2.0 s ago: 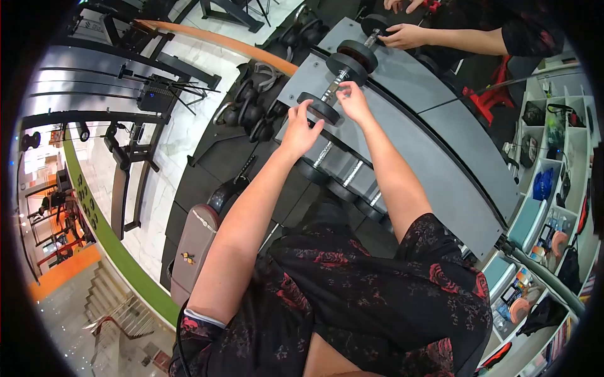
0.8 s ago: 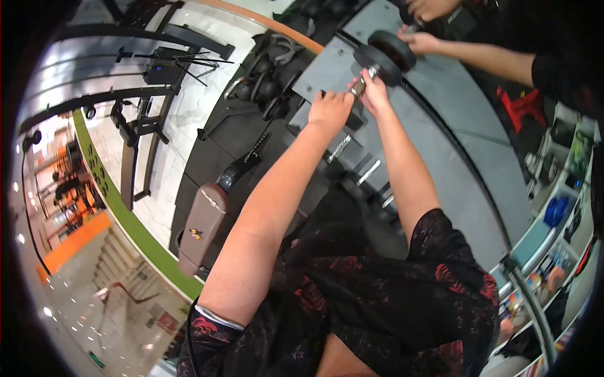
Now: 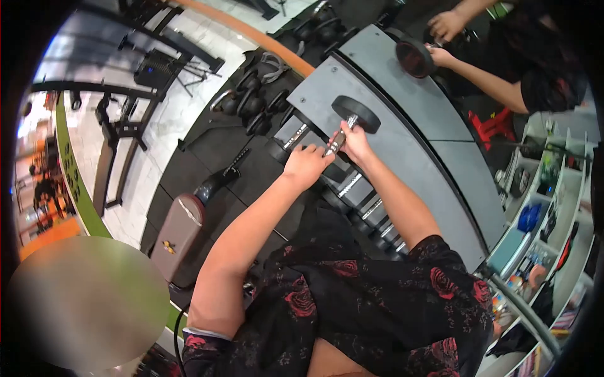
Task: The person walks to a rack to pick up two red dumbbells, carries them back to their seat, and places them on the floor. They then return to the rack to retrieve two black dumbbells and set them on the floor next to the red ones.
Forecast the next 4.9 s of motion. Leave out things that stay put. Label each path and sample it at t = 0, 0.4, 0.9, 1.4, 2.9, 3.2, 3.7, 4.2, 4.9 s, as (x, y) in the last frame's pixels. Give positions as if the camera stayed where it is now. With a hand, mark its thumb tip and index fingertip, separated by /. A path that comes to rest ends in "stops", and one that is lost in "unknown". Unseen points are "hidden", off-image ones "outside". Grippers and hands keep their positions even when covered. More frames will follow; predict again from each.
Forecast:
black dumbbell with chrome handle: (340, 139) (276, 194) (226, 291) (222, 334) (230, 323) (234, 315) (235, 304) stops
left hand: (316, 164)/(324, 158) (269, 231)/(266, 218) (241, 312)/(231, 307) (243, 345)/(234, 343) (236, 331)/(234, 328) (239, 322)/(237, 320) (240, 312)/(239, 310) (240, 311)/(238, 308) (233, 318)/(226, 316)
right hand: (343, 120)/(339, 126) (275, 169)/(276, 173) (216, 275)/(220, 274) (216, 327)/(218, 326) (229, 318)/(230, 317) (233, 310)/(234, 307) (234, 300)/(236, 296) (234, 300)/(235, 297) (224, 306)/(224, 302)

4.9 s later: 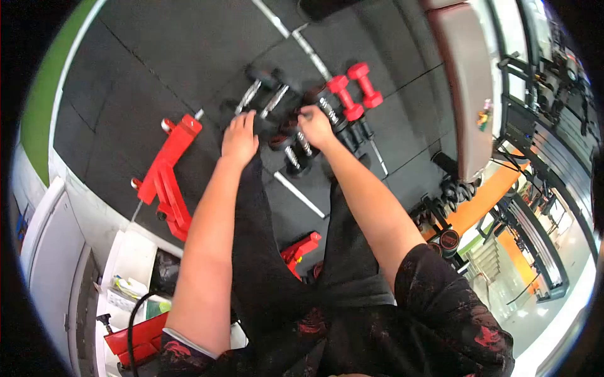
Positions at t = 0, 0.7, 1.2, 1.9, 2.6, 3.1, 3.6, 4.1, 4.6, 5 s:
left hand: (254, 137)/(252, 111) (489, 208)/(496, 182) (548, 294)/(570, 281) (533, 332)/(559, 323) unknown
right hand: (298, 117)/(303, 112) (509, 250)/(516, 230) (553, 298)/(565, 285) (535, 322)/(557, 307) (535, 315)/(553, 301) (537, 287)/(548, 275) (529, 286)/(539, 275) (531, 287)/(540, 279) (532, 287)/(540, 278) (523, 291)/(533, 278)

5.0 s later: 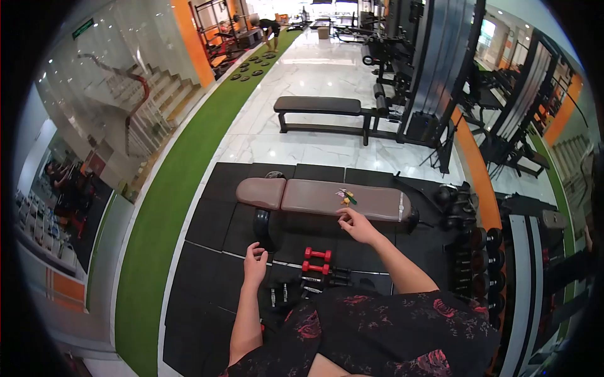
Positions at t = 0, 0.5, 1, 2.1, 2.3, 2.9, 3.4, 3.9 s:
left hand: (266, 253)/(258, 244) (268, 248)/(263, 238) (257, 247)/(251, 239) (268, 240)/(260, 228) (268, 242)/(260, 230) (271, 246)/(262, 229) (269, 246)/(264, 236) (270, 246)/(264, 237)
right hand: (340, 223)/(338, 213) (346, 223)/(344, 214) (336, 225)/(334, 215) (298, 225)/(294, 213) (296, 230)/(291, 217) (296, 234)/(288, 221) stops

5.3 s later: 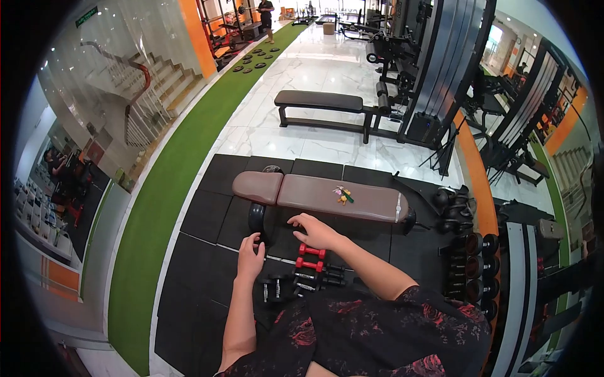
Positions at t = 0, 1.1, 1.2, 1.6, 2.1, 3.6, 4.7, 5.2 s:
left hand: (262, 245)/(259, 234) (258, 240)/(254, 230) (255, 242)/(250, 231) (247, 249)/(241, 240) (247, 250)/(241, 241) (256, 255)/(248, 243) (258, 254)/(252, 243) (263, 253)/(258, 242)
right hand: (295, 234)/(291, 223) (291, 232)/(286, 220) (290, 231)/(284, 220) (284, 236)/(277, 226) (285, 238)/(279, 227) (292, 239)/(285, 226) (306, 242)/(302, 229) (309, 243)/(304, 230)

